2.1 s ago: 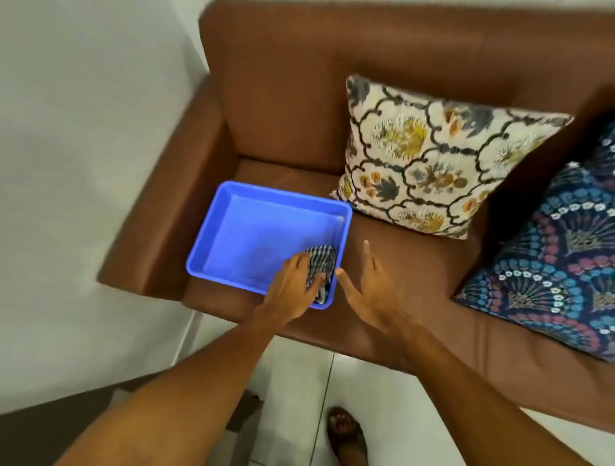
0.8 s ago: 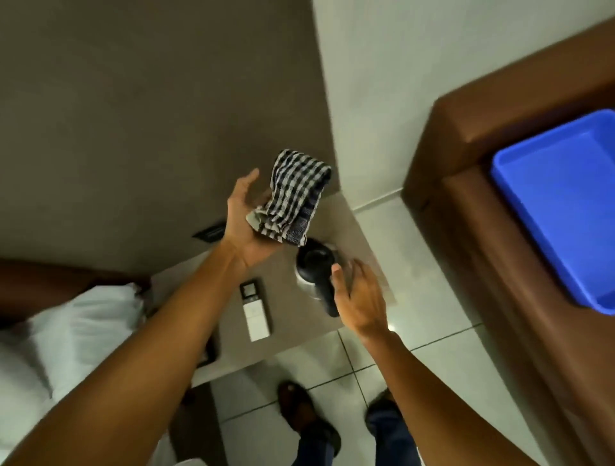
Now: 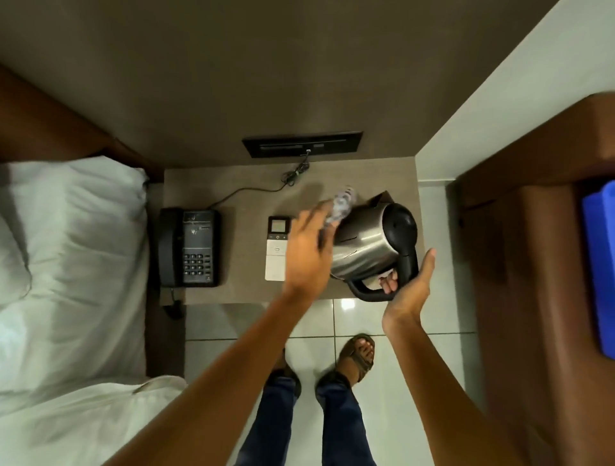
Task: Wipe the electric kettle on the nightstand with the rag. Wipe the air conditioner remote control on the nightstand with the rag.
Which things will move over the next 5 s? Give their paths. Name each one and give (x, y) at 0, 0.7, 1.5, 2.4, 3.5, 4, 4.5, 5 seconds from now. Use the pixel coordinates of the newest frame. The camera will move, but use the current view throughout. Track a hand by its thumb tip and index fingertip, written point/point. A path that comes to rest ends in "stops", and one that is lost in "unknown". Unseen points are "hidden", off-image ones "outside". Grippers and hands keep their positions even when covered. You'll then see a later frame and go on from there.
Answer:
black-and-white checkered rag: (337, 208) (357, 256) (350, 214) (360, 263) (267, 233) (233, 250) (236, 240) (243, 219)
steel electric kettle with black handle: (373, 244) (376, 229) (377, 255) (379, 232) (364, 247) stops
left hand: (331, 223)/(330, 205) (355, 279)/(369, 254) (338, 221)/(344, 212) (367, 282)/(373, 256) (263, 252)/(262, 239) (229, 263)/(227, 253) (228, 253)/(229, 243) (233, 232)/(238, 222)
right hand: (429, 250)/(394, 261) (431, 249)/(402, 264) (429, 265)/(400, 291) (436, 243)/(402, 255) (391, 259)/(375, 263) (334, 302)/(333, 303) (260, 257)/(292, 238) (256, 249)/(273, 235)

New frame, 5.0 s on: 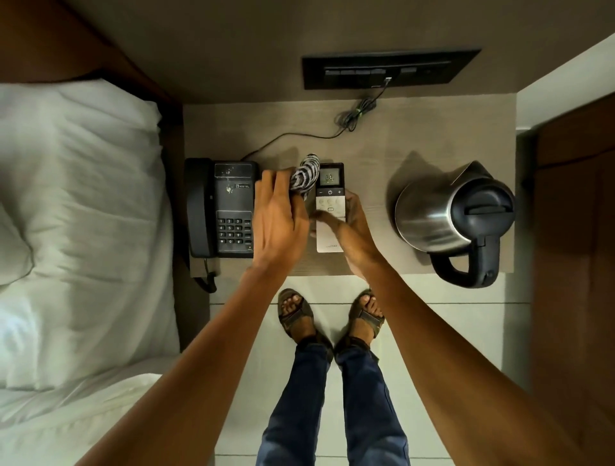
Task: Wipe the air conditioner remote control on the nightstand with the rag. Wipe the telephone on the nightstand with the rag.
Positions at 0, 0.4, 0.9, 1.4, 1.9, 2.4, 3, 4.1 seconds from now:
black-and-white checkered rag: (305, 177) (331, 177) (341, 188) (338, 194) (337, 186) (335, 255) (306, 231) (271, 230)
white air conditioner remote control: (331, 208) (337, 205) (346, 209) (336, 194) (339, 213) (336, 203) stops
left hand: (292, 194)/(296, 180) (322, 199)/(332, 171) (339, 206)/(348, 184) (342, 205)/(349, 196) (336, 196)/(348, 187) (322, 236)/(328, 249) (285, 215)/(298, 226) (266, 228)/(268, 215)
right hand: (312, 215)/(329, 196) (344, 192)/(318, 190) (355, 197)/(328, 196) (347, 209)/(322, 204) (344, 208)/(322, 202) (352, 194)/(316, 205) (345, 198)/(340, 197) (297, 198)/(314, 170)

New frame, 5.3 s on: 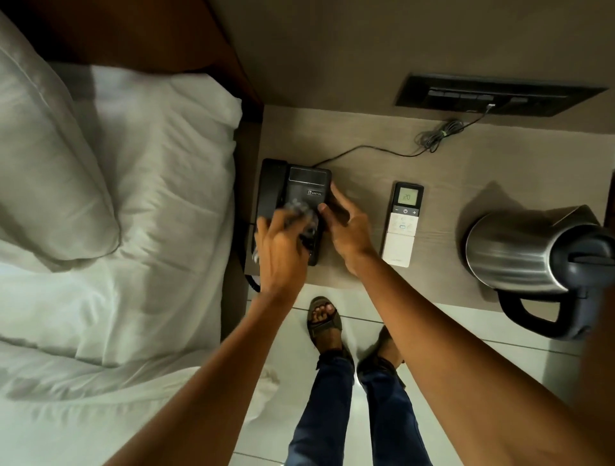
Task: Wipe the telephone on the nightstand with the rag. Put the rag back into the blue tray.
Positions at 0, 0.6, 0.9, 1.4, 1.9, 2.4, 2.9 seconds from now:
black-and-white checkered rag: (296, 217) (299, 175) (299, 234) (340, 206) (516, 160) outside outside
left hand: (291, 243)/(306, 215) (296, 205)/(309, 177) (303, 266)/(312, 235) (326, 191)/(330, 174) (511, 150)/(506, 124) outside outside
right hand: (320, 211)/(331, 188) (320, 211)/(330, 193) (320, 209)/(331, 183) (361, 199)/(340, 206) (542, 157)/(511, 162) outside outside

